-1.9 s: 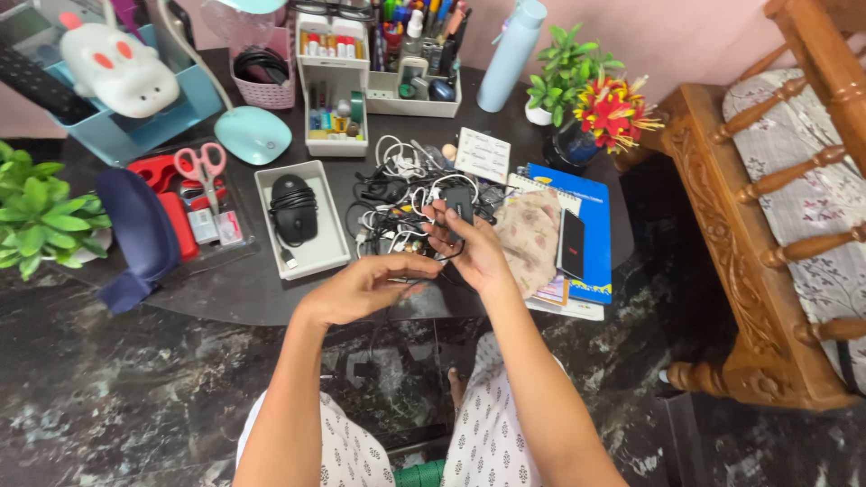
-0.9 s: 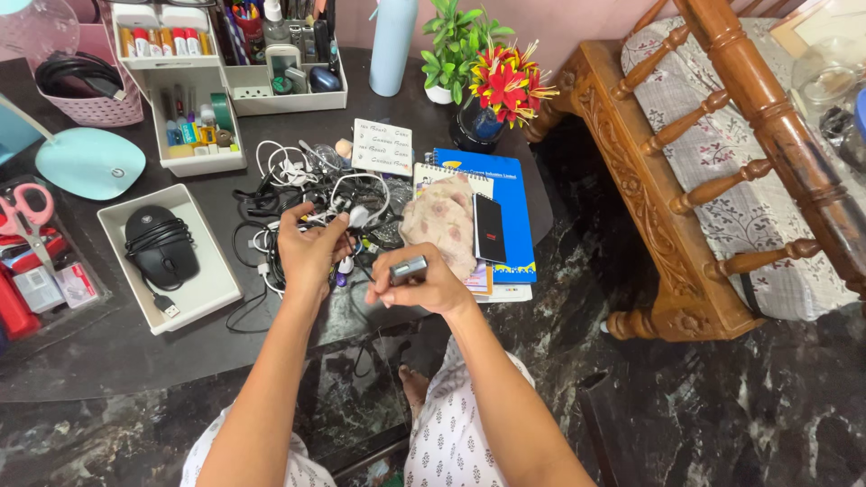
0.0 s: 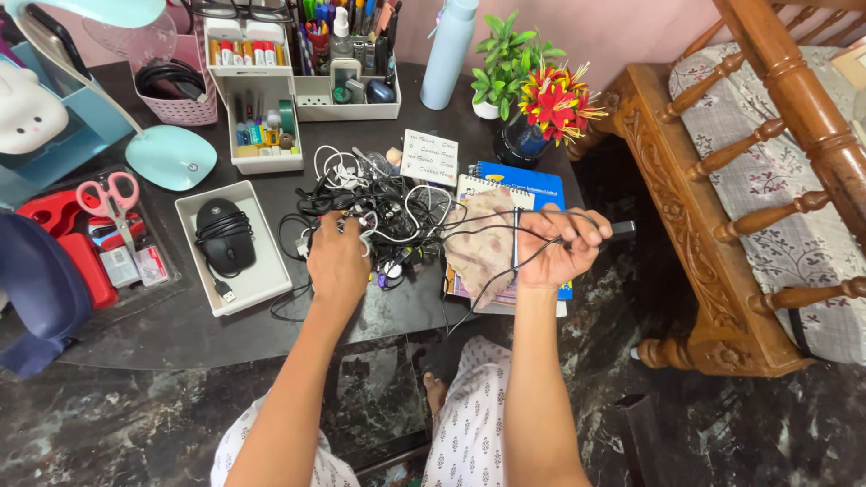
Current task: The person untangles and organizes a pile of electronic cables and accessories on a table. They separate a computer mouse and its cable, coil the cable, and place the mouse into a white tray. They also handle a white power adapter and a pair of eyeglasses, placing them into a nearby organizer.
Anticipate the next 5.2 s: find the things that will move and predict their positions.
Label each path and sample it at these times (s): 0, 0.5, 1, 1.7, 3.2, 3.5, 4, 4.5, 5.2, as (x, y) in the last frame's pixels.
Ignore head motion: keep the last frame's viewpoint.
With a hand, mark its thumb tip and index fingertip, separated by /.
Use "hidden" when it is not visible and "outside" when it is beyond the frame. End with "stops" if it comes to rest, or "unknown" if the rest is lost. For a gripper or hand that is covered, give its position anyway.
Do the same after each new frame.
black power adapter with cable: (613, 233) (573, 251) (501, 221) (381, 297) (338, 257) (394, 332) (343, 270) (381, 301) (372, 330)
left hand: (360, 248)/(353, 226) (410, 241)/(409, 226) (303, 177)/(309, 165) (373, 294)/(378, 287) (326, 266)/(325, 249) (377, 329)/(392, 317) (331, 275)/(328, 261) (358, 306)/(366, 289) (355, 331)/(368, 315)
right hand: (588, 242)/(605, 242) (550, 267)/(557, 269) (484, 230)/(480, 220) (377, 327)/(374, 295) (383, 315)/(394, 313) (408, 290)/(413, 290) (375, 316)/(383, 312) (395, 281)/(394, 284) (389, 297)/(393, 297)

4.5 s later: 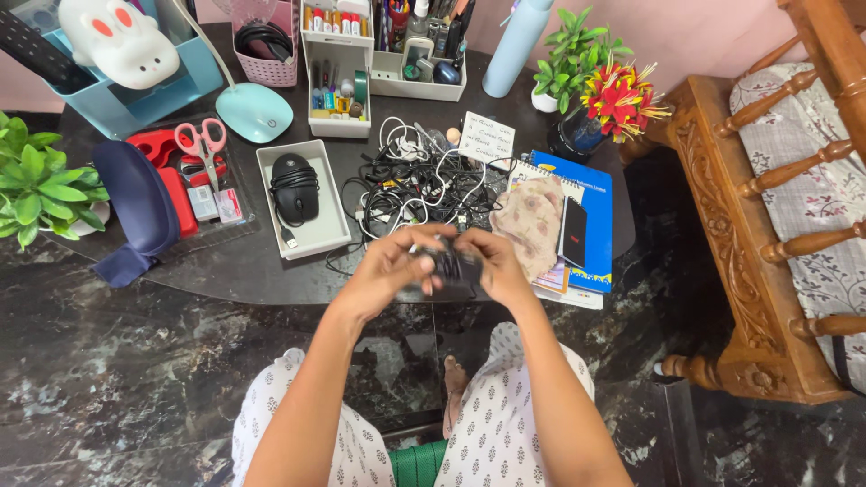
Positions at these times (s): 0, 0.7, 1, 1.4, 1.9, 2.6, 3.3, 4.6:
black power adapter with cable: (447, 265) (436, 289) (417, 222) (426, 275) (389, 213) (427, 242) (444, 275) (346, 243)
left hand: (430, 263)/(439, 250) (423, 287)/(435, 275) (400, 227)/(398, 213) (411, 274)/(421, 259) (379, 224)/(375, 209) (419, 248)/(422, 233) (422, 286)/(435, 272) (341, 225)/(322, 204)
right hand: (458, 250)/(457, 254) (455, 262)/(457, 264) (437, 264)/(434, 266) (451, 264)/(452, 262) (423, 285)/(426, 283) (440, 266)/(435, 259) (454, 263)/(456, 262) (360, 248)/(361, 234)

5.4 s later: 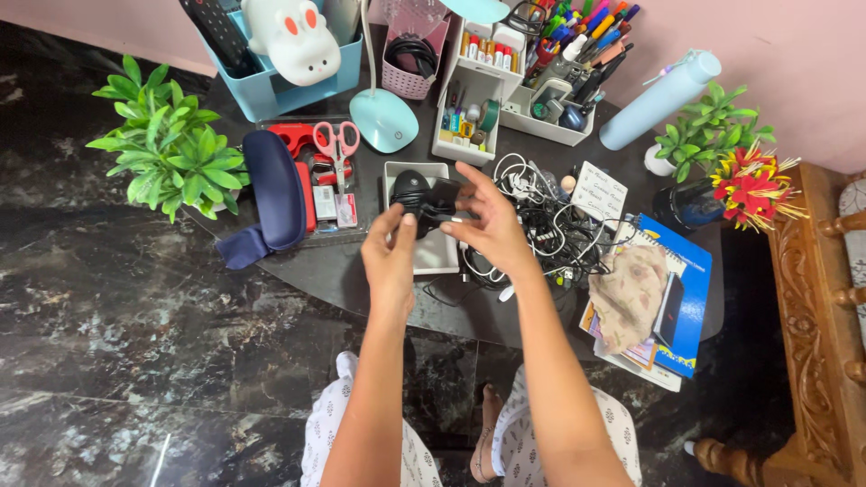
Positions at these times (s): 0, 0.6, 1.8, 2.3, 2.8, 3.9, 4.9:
black power adapter with cable: (433, 212) (440, 211) (436, 198) (433, 192) (434, 188) (439, 200) (438, 203)
left hand: (410, 219)/(401, 206) (427, 229)/(423, 201) (423, 216)/(424, 209) (426, 222)/(420, 202) (424, 234)/(424, 197) (417, 243)/(419, 213) (417, 249)/(418, 216)
right hand: (445, 230)/(458, 171) (435, 222)/(452, 219) (443, 200)/(450, 203) (437, 205)/(439, 199) (438, 196)/(445, 195) (447, 229)/(440, 201) (500, 240)/(486, 221)

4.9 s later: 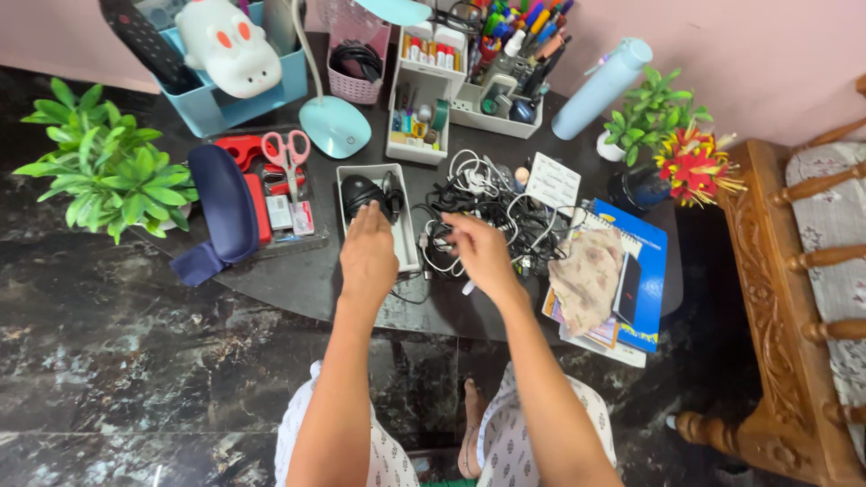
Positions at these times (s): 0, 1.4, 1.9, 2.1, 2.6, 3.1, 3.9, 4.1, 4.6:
small black charger with cord: hidden hidden hidden hidden (507, 214) (502, 195) (502, 230) (520, 218) (538, 223)
tangle of black and white cables: (494, 216) (494, 216) (497, 212) (508, 211) (487, 227) (518, 213) (517, 201) stops
left hand: (380, 248)/(378, 216) (435, 221)/(445, 198) (424, 173)/(425, 171) (383, 172)/(394, 176) (512, 298)/(505, 295) (494, 223)/(484, 217) (485, 239)/(485, 231) (481, 232)/(481, 216) (521, 251)/(516, 206)
right hand: (459, 232)/(444, 215) (511, 259)/(507, 247) (503, 275)/(497, 251) (531, 249)/(523, 249) (492, 205)/(504, 201) (520, 189)/(515, 176) (500, 236)/(497, 205) (535, 216)/(524, 207) (558, 219)/(548, 214)

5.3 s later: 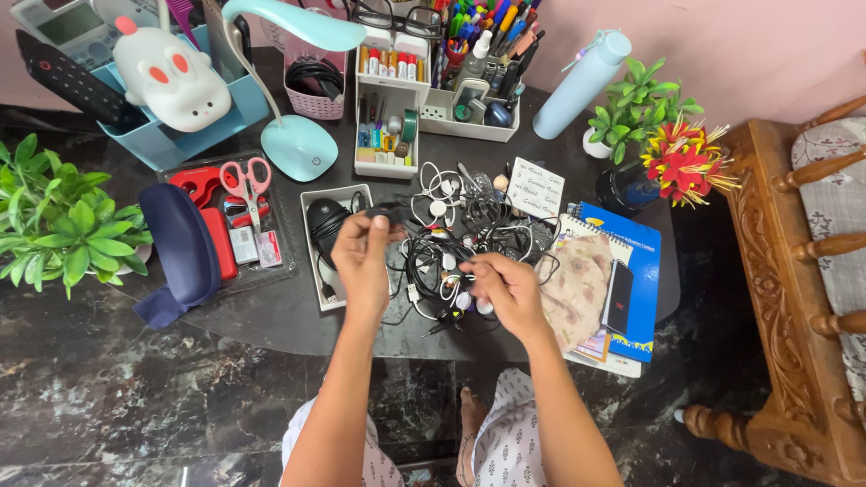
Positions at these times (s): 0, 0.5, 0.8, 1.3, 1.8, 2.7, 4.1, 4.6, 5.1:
small black charger with cord: (384, 218) (453, 291) (438, 278) (377, 233) (454, 311) (428, 263) (442, 256) (449, 270) (417, 264)
left hand: (382, 218)/(384, 223) (451, 296)/(449, 292) (432, 277)/(417, 280) (362, 230)/(365, 238) (454, 312)/(453, 306) (445, 283)/(436, 276) (431, 258)/(423, 262) (439, 272)/(431, 282) (402, 261)/(400, 264)
right hand: (476, 268)/(467, 266) (532, 236)/(523, 239) (506, 246)/(497, 249) (435, 417)/(445, 408) (603, 230)/(602, 240) (528, 260)/(518, 268) (452, 280)/(463, 255) (466, 257)/(457, 248) (419, 282)/(423, 248)

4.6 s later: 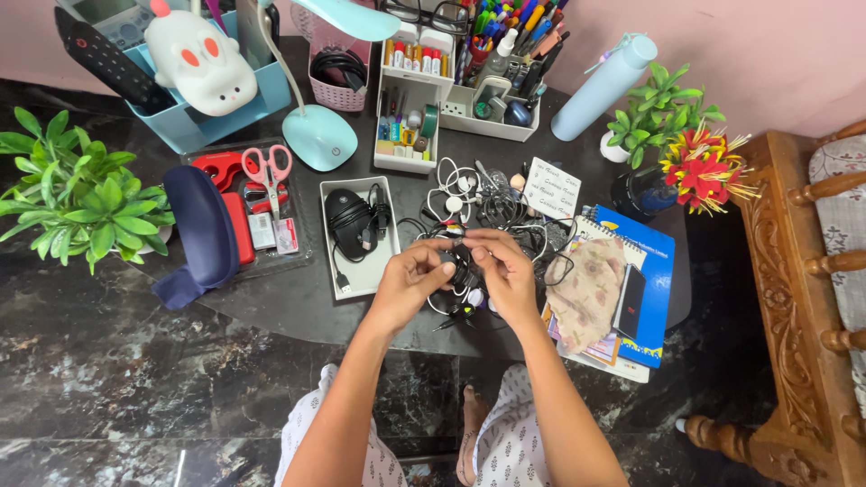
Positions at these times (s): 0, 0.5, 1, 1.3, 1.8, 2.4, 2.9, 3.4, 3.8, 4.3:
small black charger with cord: (460, 264) (428, 257) (382, 250) (373, 264) (374, 265) (379, 265) stops
tangle of black and white cables: (494, 223) (494, 223) (494, 223) (494, 223) (494, 223) (494, 223) (494, 223) (483, 253) stops
left hand: (449, 266)/(441, 276) (413, 253)/(410, 257) (358, 236)/(329, 230) (346, 235)/(320, 231) (341, 233)/(317, 230) (335, 253)/(321, 243) (372, 255)/(357, 243) (404, 284)/(403, 282) (432, 296)/(424, 287) (457, 294)/(449, 291)
right hand: (476, 252)/(468, 243) (429, 275)/(434, 242) (390, 269)/(390, 239) (377, 272)/(378, 258) (374, 266)/(386, 247) (386, 267)/(380, 250) (503, 250)/(500, 237) (536, 270)/(535, 260) (524, 273)/(524, 261) (517, 280)/(521, 267)

